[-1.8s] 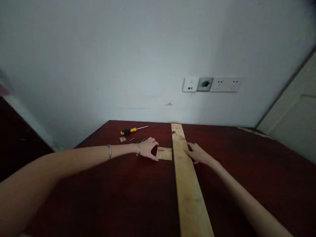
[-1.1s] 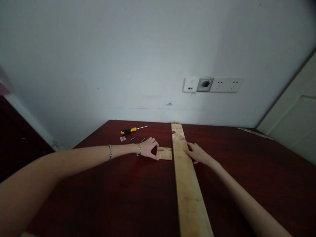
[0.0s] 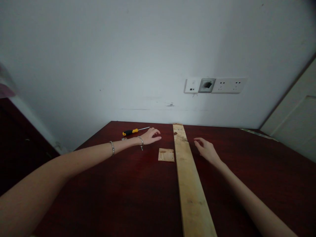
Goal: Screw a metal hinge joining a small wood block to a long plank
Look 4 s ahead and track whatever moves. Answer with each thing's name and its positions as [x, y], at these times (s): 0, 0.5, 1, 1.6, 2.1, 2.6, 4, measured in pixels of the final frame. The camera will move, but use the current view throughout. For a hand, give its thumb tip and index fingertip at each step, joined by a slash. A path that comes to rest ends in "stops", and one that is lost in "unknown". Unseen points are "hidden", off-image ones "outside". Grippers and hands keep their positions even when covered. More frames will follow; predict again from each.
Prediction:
long wooden plank: [189, 178] [189, 178] [186, 170] [187, 170] [187, 171] stops
left hand: [160, 138]/[159, 136] [142, 121]/[145, 121] [179, 185]/[168, 192] [181, 191]/[174, 200] [181, 191]/[175, 201] [180, 190]/[175, 201] [165, 165]/[165, 147]
right hand: [195, 143]/[193, 139] [196, 145]/[194, 142] [183, 140]/[187, 134] [182, 140]/[181, 136] stops

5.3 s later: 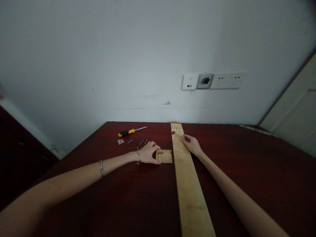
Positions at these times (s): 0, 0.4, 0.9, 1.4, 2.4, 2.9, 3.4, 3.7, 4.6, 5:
left hand: [160, 165]/[160, 151] [160, 165]/[160, 151] [159, 167]/[162, 146] [147, 128]/[148, 127] [118, 149]/[116, 143] [123, 146]/[120, 143] [121, 145]/[119, 144] stops
right hand: [181, 140]/[182, 135] [181, 140]/[182, 135] [181, 139]/[181, 134] [187, 137]/[186, 134] [129, 140]/[124, 138] [130, 140]/[125, 139] [137, 140]/[132, 139] [142, 138]/[137, 137] [177, 130]/[175, 128] [177, 130]/[176, 128]

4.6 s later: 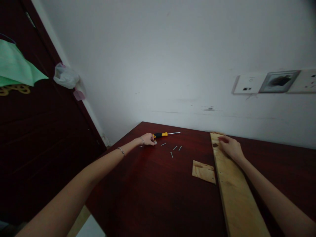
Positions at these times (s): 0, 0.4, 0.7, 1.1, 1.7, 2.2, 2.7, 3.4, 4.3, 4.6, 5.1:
small metal hinge: [155, 142] [155, 142] [154, 141] [170, 139] [219, 136] [239, 143] [242, 143] [250, 136] [242, 135] [249, 137] [249, 133]
left hand: [154, 145]/[153, 142] [154, 145]/[153, 142] [154, 145]/[153, 140] [168, 144]/[169, 136] [216, 142]/[219, 132] [237, 151]/[241, 138] [238, 151]/[243, 135] [245, 137]/[241, 132] [242, 134]/[239, 134] [248, 139]/[247, 136] [247, 142]/[244, 138]
right hand: [221, 141]/[218, 139] [222, 141]/[219, 139] [222, 141]/[220, 139] [214, 136]/[212, 133] [221, 138]/[217, 136] [243, 140]/[238, 136] [243, 142]/[239, 133] [256, 136]/[250, 126] [245, 138]/[241, 131] [249, 137]/[248, 130] [247, 137]/[248, 131]

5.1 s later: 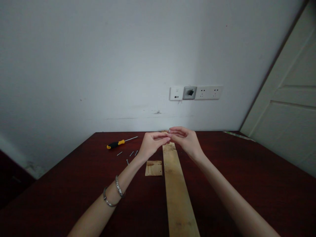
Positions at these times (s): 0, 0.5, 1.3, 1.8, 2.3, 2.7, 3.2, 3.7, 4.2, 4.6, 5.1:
small metal hinge: [169, 133] [169, 135] [168, 138] [167, 138] [169, 139] [170, 138] [168, 136] stops
left hand: [170, 139]/[170, 136] [169, 139]/[169, 135] [170, 146]/[171, 133] [170, 146]/[170, 133] [171, 148]/[172, 135] [169, 145]/[170, 132] [166, 137]/[166, 131] [166, 138]/[166, 136] [168, 139]/[168, 138] [166, 138]/[165, 138] [166, 138]/[166, 135]

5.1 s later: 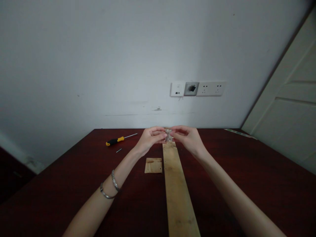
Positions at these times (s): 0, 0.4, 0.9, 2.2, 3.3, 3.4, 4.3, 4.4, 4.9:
left hand: [167, 135]/[167, 132] [168, 135]/[167, 132] [166, 132]/[168, 130] [167, 139]/[165, 139] [168, 136]/[166, 133] [168, 137]/[167, 133] [167, 137]/[164, 136] [166, 137]/[165, 135] [165, 137]/[167, 134]
right hand: [170, 133]/[170, 131] [165, 142]/[162, 132] [169, 136]/[169, 130] [169, 144]/[165, 132] [169, 143]/[164, 130] [167, 144]/[164, 130] [167, 138]/[169, 139] [167, 138]/[170, 139] [168, 145]/[164, 134]

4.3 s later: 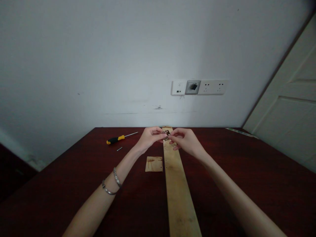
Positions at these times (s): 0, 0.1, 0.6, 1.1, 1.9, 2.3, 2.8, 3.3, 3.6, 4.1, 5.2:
small metal hinge: [167, 136] [167, 134] [166, 137] [167, 139] [165, 144] [163, 161] [164, 162] stops
left hand: [168, 136]/[165, 135] [167, 135]/[166, 134] [165, 136]/[167, 133] [166, 149]/[172, 134] [164, 151]/[167, 142] [162, 166]/[164, 157] [163, 170]/[164, 160] [164, 170]/[165, 161] stops
right hand: [168, 137]/[170, 138] [168, 137]/[170, 137] [169, 144]/[165, 132] [170, 145]/[166, 135] [168, 150]/[166, 141] [166, 166]/[164, 157] [168, 169]/[165, 159] stops

